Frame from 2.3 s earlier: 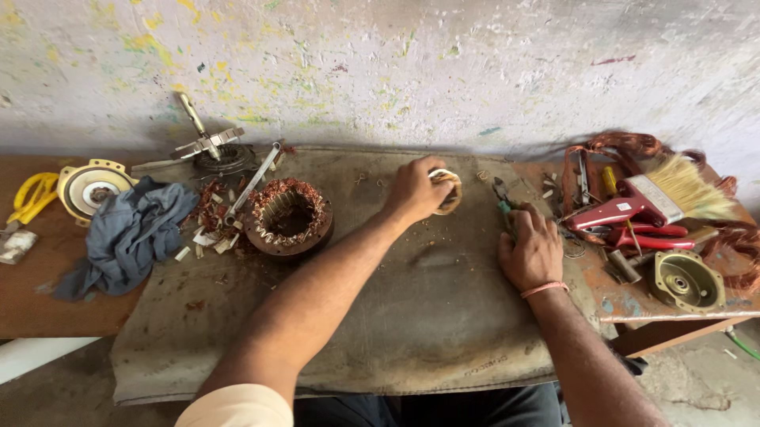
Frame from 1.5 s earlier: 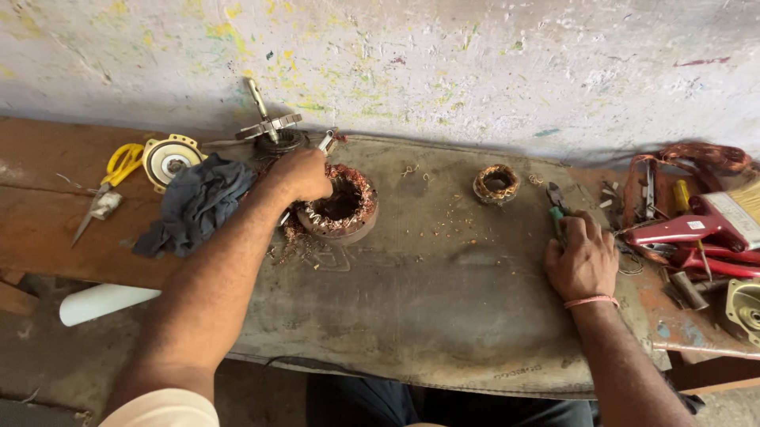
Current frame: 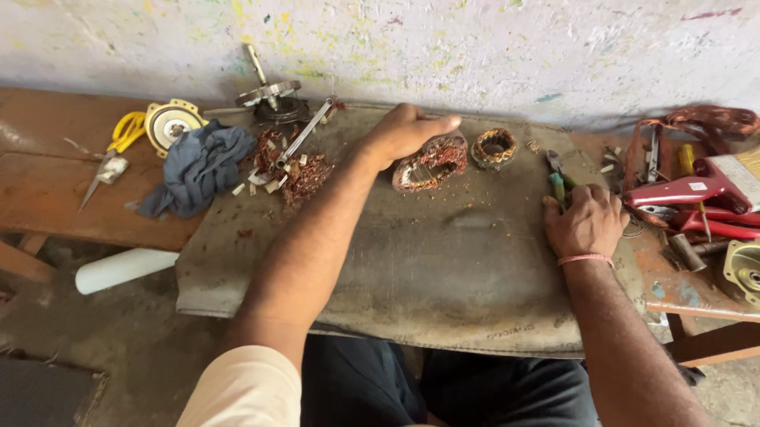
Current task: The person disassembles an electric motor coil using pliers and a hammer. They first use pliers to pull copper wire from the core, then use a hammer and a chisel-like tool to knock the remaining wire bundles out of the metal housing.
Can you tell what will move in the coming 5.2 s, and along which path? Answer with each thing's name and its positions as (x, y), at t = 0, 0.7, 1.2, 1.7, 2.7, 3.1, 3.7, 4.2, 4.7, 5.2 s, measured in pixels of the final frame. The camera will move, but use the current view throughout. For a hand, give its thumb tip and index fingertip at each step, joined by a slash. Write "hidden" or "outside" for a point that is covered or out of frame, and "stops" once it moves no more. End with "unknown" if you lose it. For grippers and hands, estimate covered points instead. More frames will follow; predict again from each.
large motor stator with copper windings: (430, 163) (430, 150) stops
green-handled cutting pliers: (558, 184) (571, 180) (474, 158) (459, 194) (490, 196) (473, 174) (475, 172) (473, 169) stops
left hand: (454, 122)/(423, 139) (426, 98)/(419, 120) (417, 95)/(417, 119) (420, 94)/(413, 118) (422, 106)/(423, 119) (423, 103)/(422, 122) (422, 106)/(423, 121) stops
right hand: (548, 201)/(571, 197) (578, 195)/(589, 214) (490, 193)/(482, 154) (476, 218)/(459, 191) (515, 212)/(501, 202) (503, 190)/(498, 164) (513, 184)/(498, 161) (514, 185)/(506, 163) (510, 180)/(504, 165) (502, 179)/(499, 158)

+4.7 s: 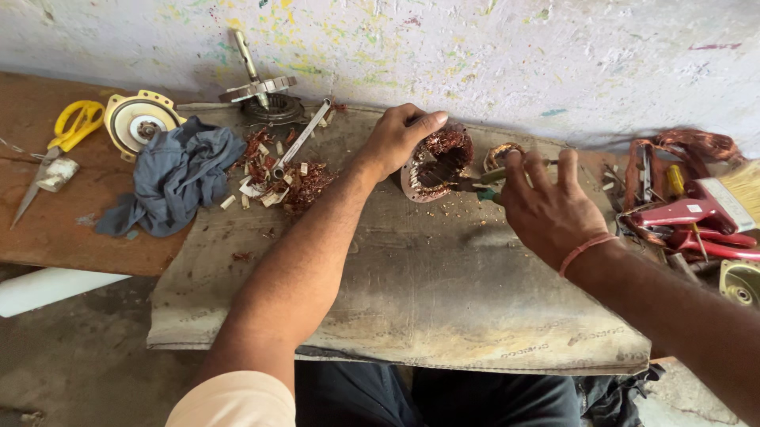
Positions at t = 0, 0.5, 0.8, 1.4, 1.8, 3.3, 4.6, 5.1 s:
large motor stator with copper windings: (437, 163) (437, 164) (435, 164) (439, 166) (439, 166) (453, 173) (453, 177) (446, 167)
green-handled cutting pliers: (488, 185) (487, 184) (484, 183) (477, 194) (548, 216) (484, 223) (472, 206) (476, 221)
left hand: (442, 119)/(430, 131) (440, 121)/(431, 133) (439, 121)/(430, 133) (445, 127)/(434, 133) (444, 130)/(438, 132) (460, 148)/(447, 134) (468, 148)/(444, 134) (447, 132)/(440, 130)
right hand: (529, 202)/(522, 185) (524, 200)/(519, 178) (520, 200)/(516, 179) (490, 216)/(496, 213) (557, 248)/(549, 231) (501, 251)/(509, 241) (492, 242)/(501, 232) (493, 252)/(485, 237)

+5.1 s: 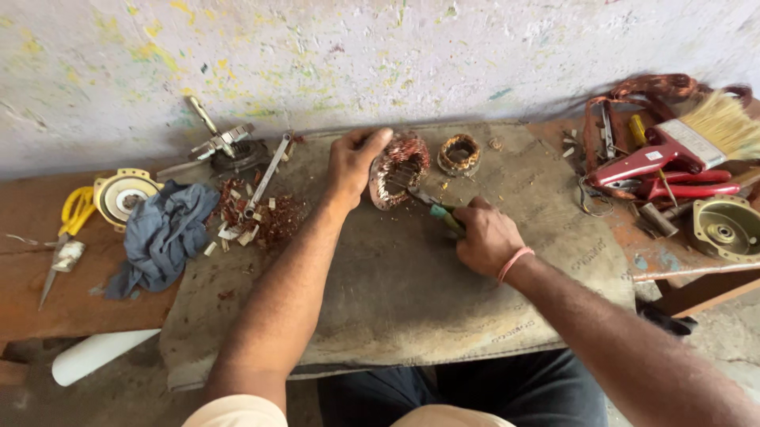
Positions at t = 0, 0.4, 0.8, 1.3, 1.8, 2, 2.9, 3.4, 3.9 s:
green-handled cutting pliers: (443, 212) (438, 209) (450, 195) (433, 206) (436, 203) (458, 214) (513, 200) stops
left hand: (386, 138)/(388, 135) (377, 135)/(379, 135) (375, 136)/(381, 136) (393, 149)/(391, 140) (397, 151)/(392, 140) (394, 150)/(391, 141) (418, 204)/(423, 144) (414, 141)/(368, 141) (412, 179)/(411, 131)
right hand: (464, 239)/(455, 226) (454, 233)/(449, 221) (474, 218)/(466, 205) (458, 232)/(462, 216) (454, 224)/(454, 228) (477, 241)/(476, 247) (516, 227)/(520, 203) stops

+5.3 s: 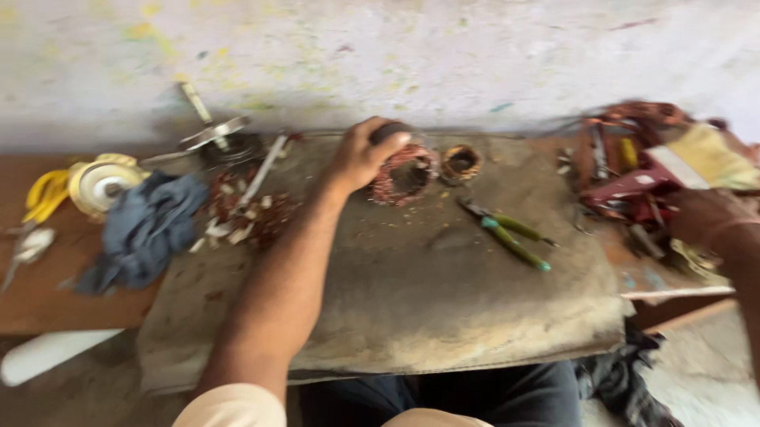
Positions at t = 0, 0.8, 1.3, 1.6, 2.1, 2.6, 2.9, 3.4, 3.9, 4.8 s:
small wooden-handled hammer: (666, 237) (634, 225) (615, 218) (600, 231) (597, 225) (539, 214) (502, 212) (462, 196) (436, 217) (481, 181)
left hand: (404, 138)/(402, 131) (403, 142)/(399, 132) (402, 139)/(399, 132) (401, 141)/(398, 132) (400, 136)/(399, 129) (392, 128)/(397, 141) (389, 135)/(394, 135) (385, 127)/(390, 140) (388, 129)/(394, 135) (397, 133)/(402, 135)
right hand: (667, 223)/(663, 204) (622, 239)/(635, 226) (606, 219)/(636, 203) (537, 214)/(550, 205) (566, 223)/(572, 208) (535, 211)/(539, 195) (500, 225)/(491, 233) (470, 221)/(490, 175) (456, 238)/(449, 198) (499, 212)/(498, 176)

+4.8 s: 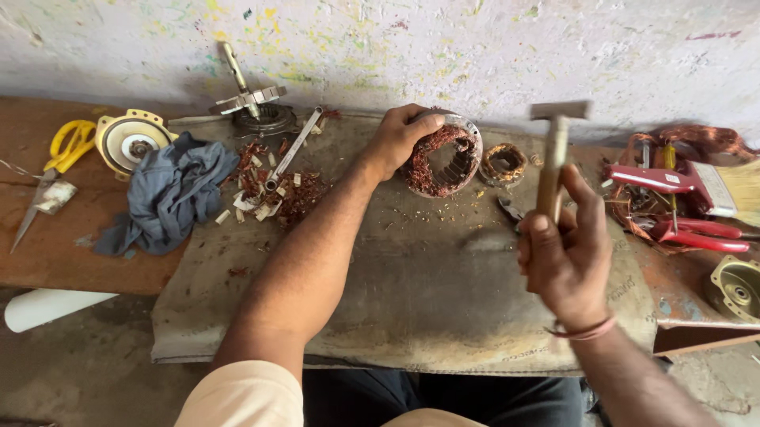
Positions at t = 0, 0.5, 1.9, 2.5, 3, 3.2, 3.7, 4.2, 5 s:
small wooden-handled hammer: (550, 181) (476, 229) (460, 251) (517, 215) (478, 226) (550, 191) (479, 230) (601, 193) (537, 197)
left hand: (440, 120)/(439, 124) (443, 123)/(441, 123) (437, 124)/(436, 123) (442, 129)/(442, 125) (447, 138)/(447, 127) stops
right hand: (550, 215)/(551, 179) (481, 247)/(480, 206) (465, 263)/(465, 223) (505, 236)/(523, 202) (501, 241)/(483, 204) (539, 236)/(560, 189) (487, 244)/(494, 211) (562, 249)/(596, 220) (535, 242)/(550, 199)

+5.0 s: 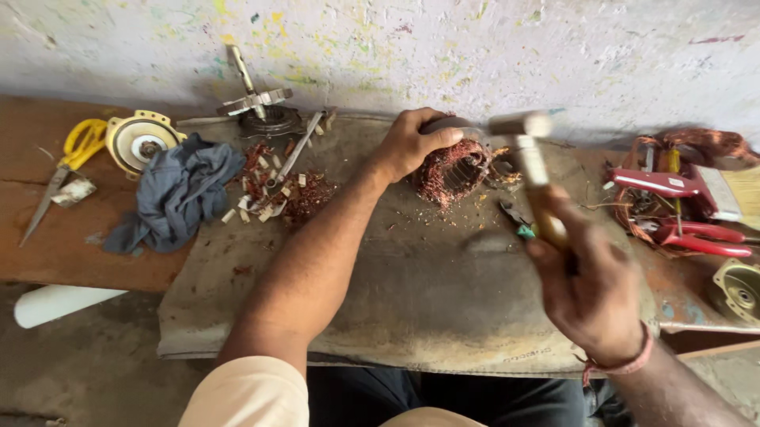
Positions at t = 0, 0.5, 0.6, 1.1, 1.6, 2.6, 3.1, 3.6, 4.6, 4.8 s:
green-handled cutting pliers: (522, 229) (522, 229) (522, 229) (522, 229) (522, 229) (522, 229) (536, 231) (521, 233) (518, 219) (536, 216)
small wooden-handled hammer: (543, 199) (551, 222) (512, 214) (507, 218) (511, 218) (595, 218) (603, 232) stops
left hand: (455, 136)/(453, 127) (456, 138)/(455, 129) (457, 138)/(454, 126) (457, 141)/(454, 130) (453, 142)/(452, 129) (452, 137)/(447, 127) (464, 151)/(455, 133) (462, 146)/(454, 128) (469, 154)/(460, 135) (469, 152)/(459, 134)
right hand: (540, 244)/(556, 201) (541, 251)/(552, 215) (522, 240)/(518, 206) (517, 249)/(506, 208) (519, 256)/(523, 217) (610, 244)/(608, 216) (523, 260)/(545, 248) (522, 261)/(543, 260) (520, 256)/(516, 234) (523, 253)/(530, 237)

